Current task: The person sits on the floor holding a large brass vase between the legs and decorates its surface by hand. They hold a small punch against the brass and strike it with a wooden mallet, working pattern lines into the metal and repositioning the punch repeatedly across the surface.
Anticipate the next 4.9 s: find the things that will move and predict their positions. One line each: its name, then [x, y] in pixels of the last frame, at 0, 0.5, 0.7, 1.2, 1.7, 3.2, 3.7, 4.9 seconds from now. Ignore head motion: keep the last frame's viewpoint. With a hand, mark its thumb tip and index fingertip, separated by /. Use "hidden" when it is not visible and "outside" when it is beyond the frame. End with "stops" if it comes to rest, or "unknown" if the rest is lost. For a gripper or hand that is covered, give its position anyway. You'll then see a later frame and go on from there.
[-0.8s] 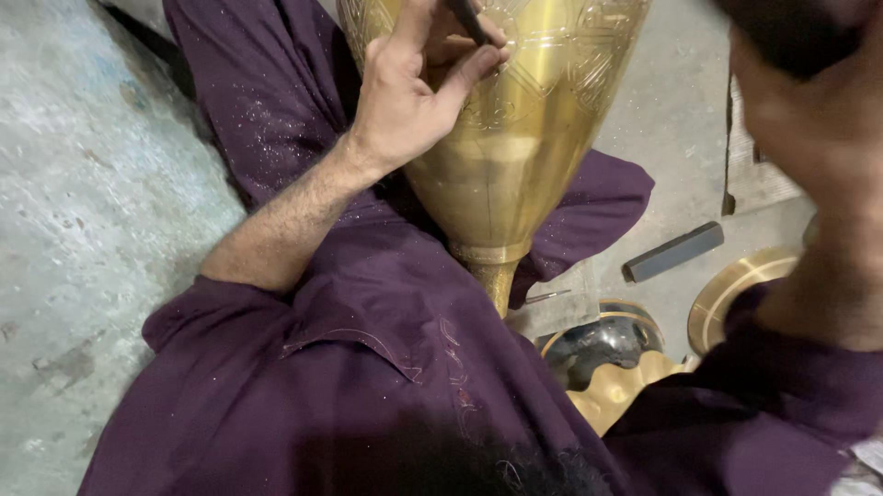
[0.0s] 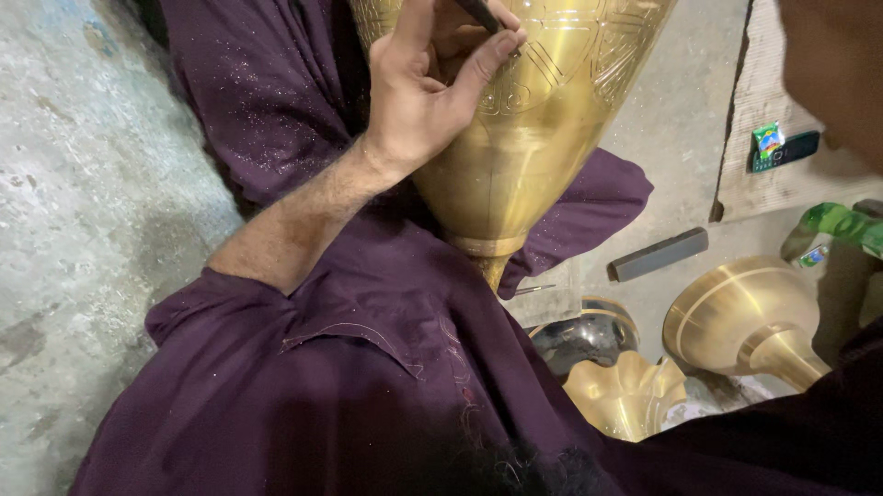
small dark metal punch: [483, 17] [472, 27] [467, 31] [458, 23] [471, 24] [476, 26] [463, 33] [490, 35]
flat wooden mallet: [693, 8] outside outside outside outside outside hidden hidden
left hand: [507, 41]/outside [502, 54]/[476, 11] [498, 51]/[474, 17] [489, 42]/[466, 5] [493, 42]/[471, 9] [502, 47]/[484, 16] [496, 55]/[466, 21] [511, 57]/[494, 24]
right hand: [758, 29]/[775, 25] [771, 1]/[773, 6] [740, 26]/[747, 43] [754, 1]/outside outside outside [762, 27]/[772, 16] [787, 38]/[790, 47]

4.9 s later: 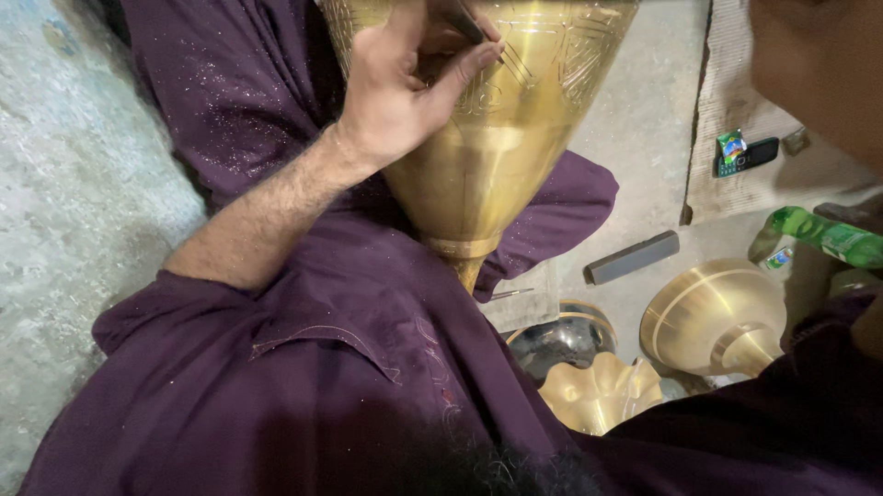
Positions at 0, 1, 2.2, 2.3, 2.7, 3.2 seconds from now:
small dark metal punch: [469, 26] [524, 10] [507, 50] [502, 36] [465, 43] [462, 22]
flat wooden mallet: hidden [753, 6] [641, 56] [737, 82] [605, 33] [577, 68]
left hand: [491, 50]/[473, 15] [509, 49]/outside [493, 74]/[525, 6] [490, 76]/[523, 4] [473, 77]/[468, 35] [461, 56]/outside
right hand: [758, 35]/[761, 45] [782, 44]/[793, 41] [707, 121]/[744, 86] [711, 118]/[741, 82] [705, 99]/[729, 54] [581, 118]/[609, 99]

